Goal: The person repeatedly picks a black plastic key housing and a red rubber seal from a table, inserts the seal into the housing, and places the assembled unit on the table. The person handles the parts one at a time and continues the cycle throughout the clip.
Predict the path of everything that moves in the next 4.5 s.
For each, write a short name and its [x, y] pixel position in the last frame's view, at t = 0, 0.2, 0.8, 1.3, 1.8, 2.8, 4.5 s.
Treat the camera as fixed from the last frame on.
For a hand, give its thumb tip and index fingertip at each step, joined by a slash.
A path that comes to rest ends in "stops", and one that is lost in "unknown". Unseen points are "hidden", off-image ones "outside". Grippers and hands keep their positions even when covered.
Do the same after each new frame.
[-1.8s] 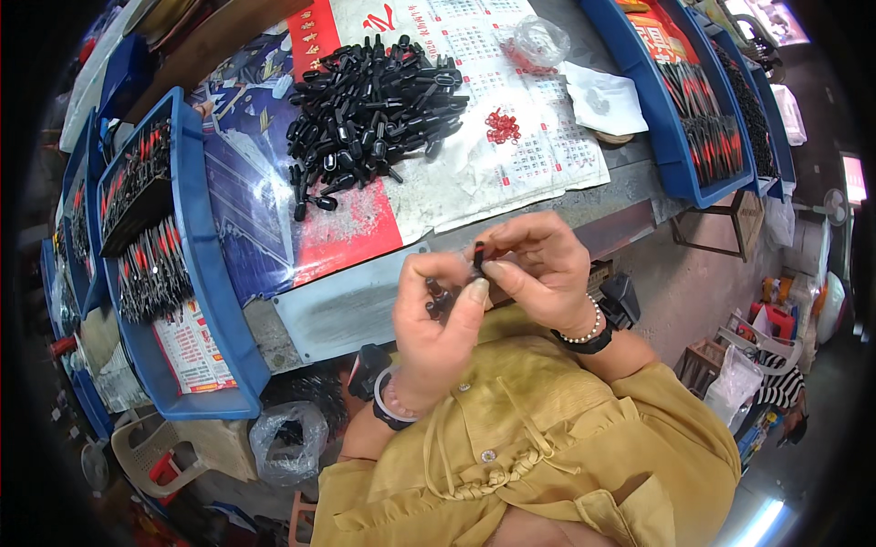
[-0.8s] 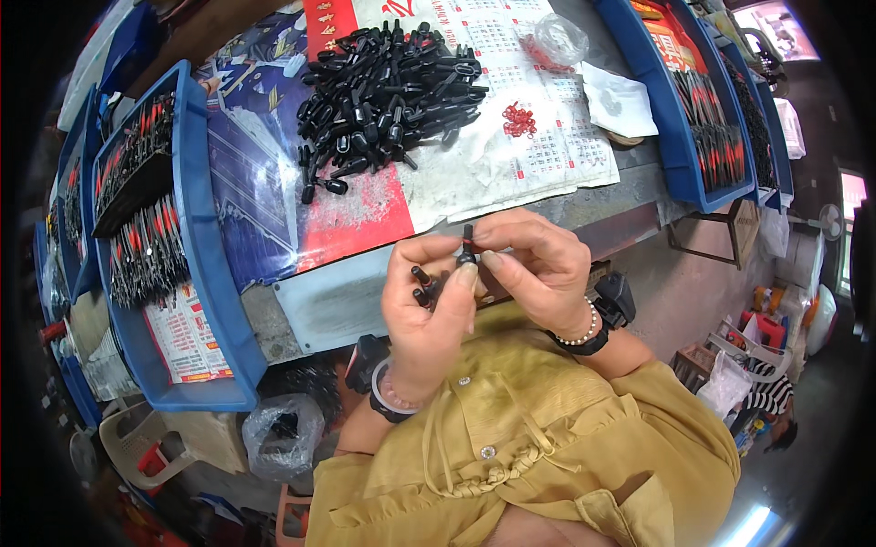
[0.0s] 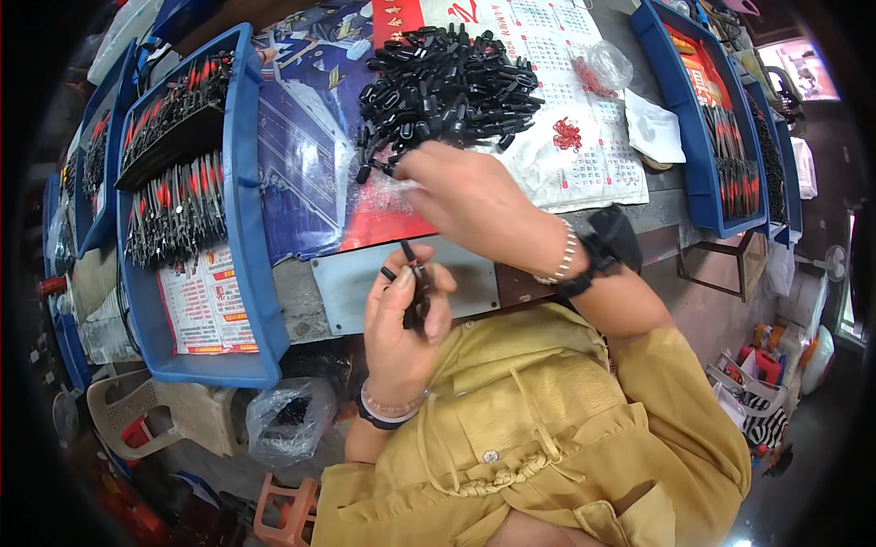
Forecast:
bunch of black key housings: [413, 309] [402, 308] [478, 278] [478, 263] [475, 261] [477, 261] [435, 289]
black plastic key housing: [386, 168] [417, 181] [533, 235] [522, 246] [526, 247] [533, 234] [453, 253]
small red rubber seal: hidden hidden hidden hidden [575, 168] [537, 218] [452, 242]
left hand: [402, 272]/[424, 251] [377, 272]/[401, 271] [513, 265]/[507, 252] [513, 258]/[516, 250] [515, 260]/[519, 250] [519, 252]/[515, 233] [441, 256]/[452, 230]
right hand: [426, 191]/[414, 176] [398, 195]/[383, 180] [523, 246]/[523, 244] [586, 159]/[586, 154] [582, 169]/[586, 169] [551, 217]/[538, 212] [475, 194]/[466, 183]

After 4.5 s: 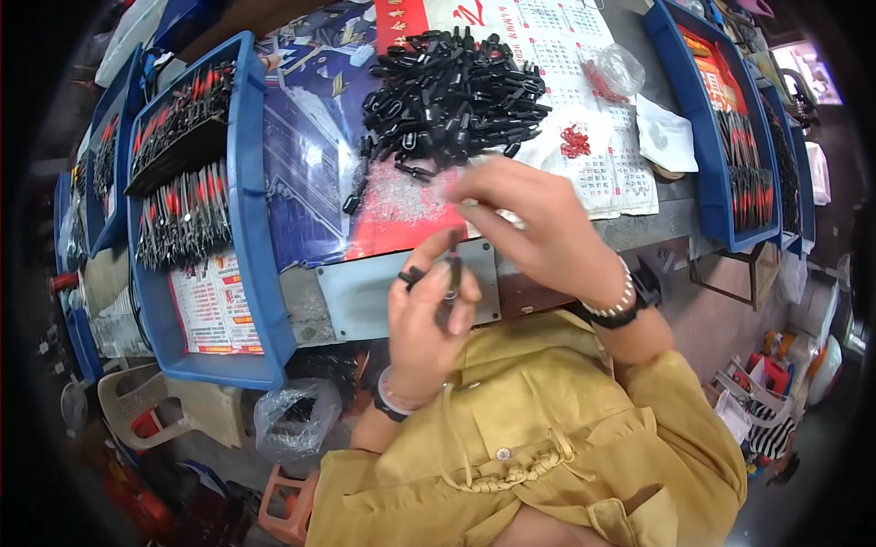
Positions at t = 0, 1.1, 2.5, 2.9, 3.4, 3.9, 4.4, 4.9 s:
bunch of black key housings: [435, 301] [491, 296] [492, 271] [481, 279] [499, 297] [491, 296] [483, 297] [430, 316]
black plastic key housing: [353, 201] hidden [530, 259] [519, 253] [528, 273] [527, 263] [520, 264] [473, 281]
small red rubber seal: hidden hidden [564, 203] [544, 232] [546, 257] [537, 258] [527, 260] [471, 285]
left hand: [441, 269]/[454, 242] [525, 290]/[518, 274] [529, 266]/[529, 255] [523, 264]/[514, 242] [531, 287]/[532, 248] [526, 283]/[519, 253] [518, 282]/[511, 259] [461, 299]/[461, 269]
right hand: [475, 208]/[466, 197] [520, 258]/[518, 246] [574, 208]/[566, 203] [557, 229]/[544, 225] [553, 266]/[559, 253] [543, 269]/[549, 256] [544, 272]/[544, 260] [491, 299]/[487, 288]

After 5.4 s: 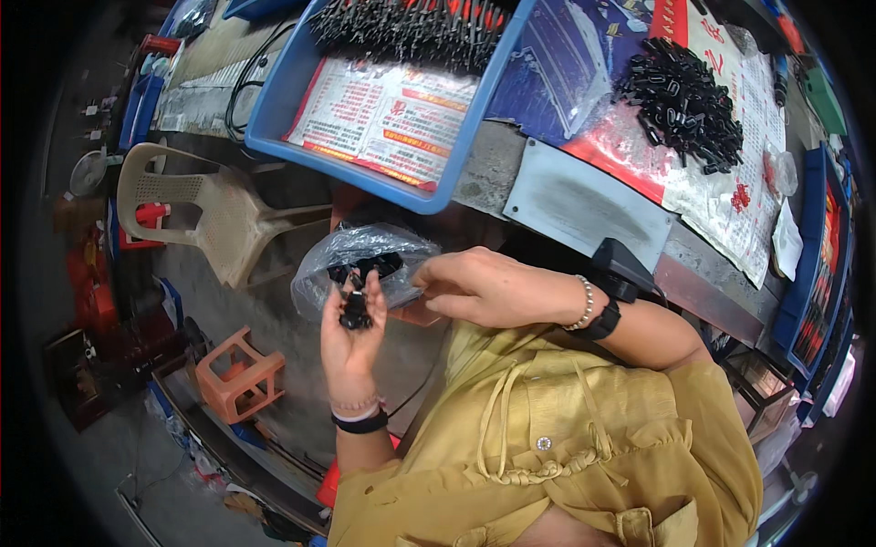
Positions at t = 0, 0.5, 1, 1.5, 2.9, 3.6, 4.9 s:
black plastic key housing: [659, 132] [659, 132] [659, 132] [647, 158] [689, 245] [711, 253] [719, 265]
small red rubber seal: hidden hidden hidden hidden [734, 205] [737, 224] [711, 261]
left hand: [332, 286]/[355, 271] [341, 299]/[362, 291] [640, 162]/[650, 139] [636, 164]/[638, 144] [675, 257]/[680, 246] [698, 256]/[696, 252] [702, 280]/[700, 253]
right hand: [435, 305]/[426, 286] [511, 303]/[496, 287] [692, 269]/[679, 262] [684, 262]/[673, 249] [735, 217]/[737, 216] [743, 233]/[740, 228] [709, 274]/[718, 267]

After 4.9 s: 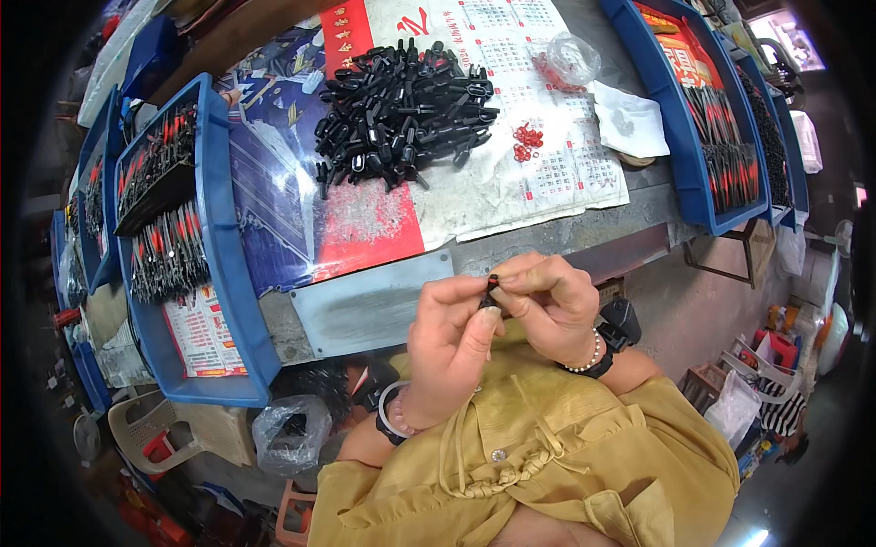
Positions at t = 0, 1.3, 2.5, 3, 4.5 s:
black plastic key housing: hidden hidden [472, 265] [477, 266] [478, 300]
small red rubber seal: hidden hidden hidden [516, 201] [483, 280]
left hand: [489, 312]/[477, 281] [432, 290]/[447, 278] [471, 282]/[481, 261] [472, 279]/[481, 263] [472, 316]/[478, 297]
right hand: [502, 293]/[504, 282] [478, 177]/[470, 166] [540, 161]/[546, 158] [533, 211]/[526, 201] [494, 283]/[492, 279]

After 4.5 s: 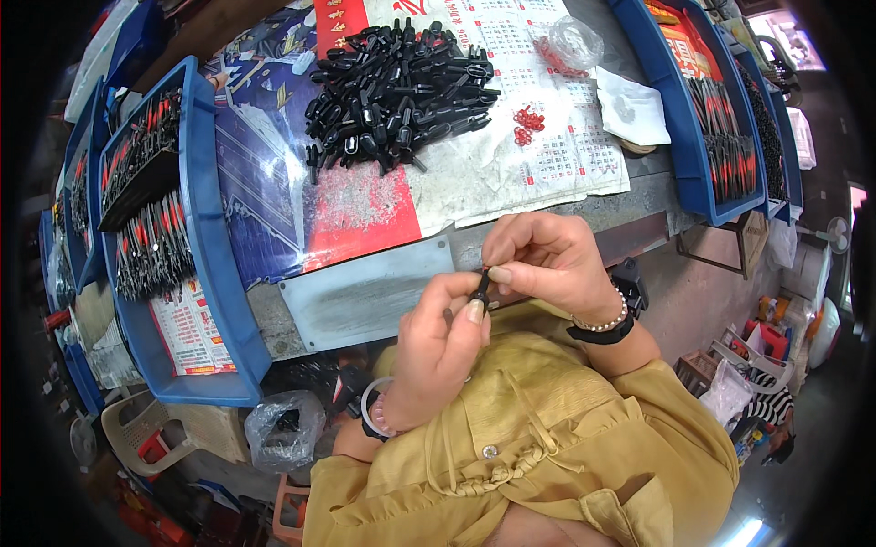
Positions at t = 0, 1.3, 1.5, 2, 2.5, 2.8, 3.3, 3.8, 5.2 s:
black plastic key housing: [480, 289] [477, 295] [478, 294] [477, 293] [464, 287] [458, 287] [433, 284] hidden hidden
black plastic key housing: hidden hidden hidden hidden hidden hidden hidden [430, 164] [466, 279]
small red rubber seal: [486, 268] [484, 271] [482, 269] [474, 274] [466, 279] [459, 278] [433, 283] hidden hidden
left hand: [473, 306]/[480, 285] [474, 318]/[467, 263] [475, 318]/[466, 264] [477, 314]/[468, 268] [462, 308]/[449, 284] [455, 306]/[445, 285] [416, 292]/[430, 264] [359, 281]/[394, 284] [461, 290]/[465, 272]
right hand: [498, 271]/[496, 266] [493, 276]/[491, 259] [493, 274]/[487, 260] [491, 285]/[484, 273] [480, 294]/[478, 278] [478, 288]/[478, 277] [454, 255]/[454, 245] [442, 170]/[455, 163] [547, 151]/[550, 148]

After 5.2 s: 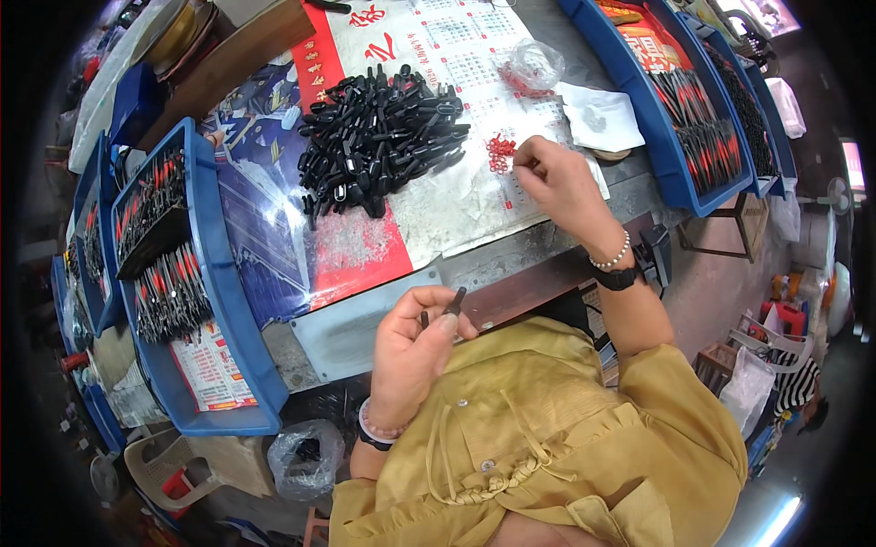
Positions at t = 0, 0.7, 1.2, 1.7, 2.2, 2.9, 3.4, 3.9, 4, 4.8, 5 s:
black plastic key housing: [454, 304] [471, 295] [464, 298] [466, 313] [465, 308] [451, 302] hidden hidden hidden hidden hidden
black plastic key housing: [374, 204] [374, 204] [374, 204] [374, 204] [374, 204] [374, 204] [371, 204] [421, 238] [429, 281] [469, 301] [464, 299]
small red rubber seal: [513, 165] [498, 207] [468, 275] [468, 289] [469, 303] [450, 308] hidden hidden hidden hidden hidden
left hand: [450, 314]/[453, 298] [465, 307]/[469, 287] [463, 318]/[455, 298] [469, 328]/[456, 303] [470, 327]/[454, 302] [446, 323]/[442, 299] [357, 330]/[374, 332] [385, 311]/[390, 298] [391, 311]/[402, 301] [459, 314]/[467, 298] [462, 315]/[464, 291]
right hand: [522, 173]/[525, 170] [511, 215]/[505, 204] [477, 269]/[466, 268] [485, 304]/[474, 287] [477, 310]/[481, 301] [474, 308]/[470, 300] [386, 221]/[387, 203] [424, 244]/[414, 233] [438, 269]/[426, 267] [519, 228]/[512, 219] [520, 176]/[523, 170]

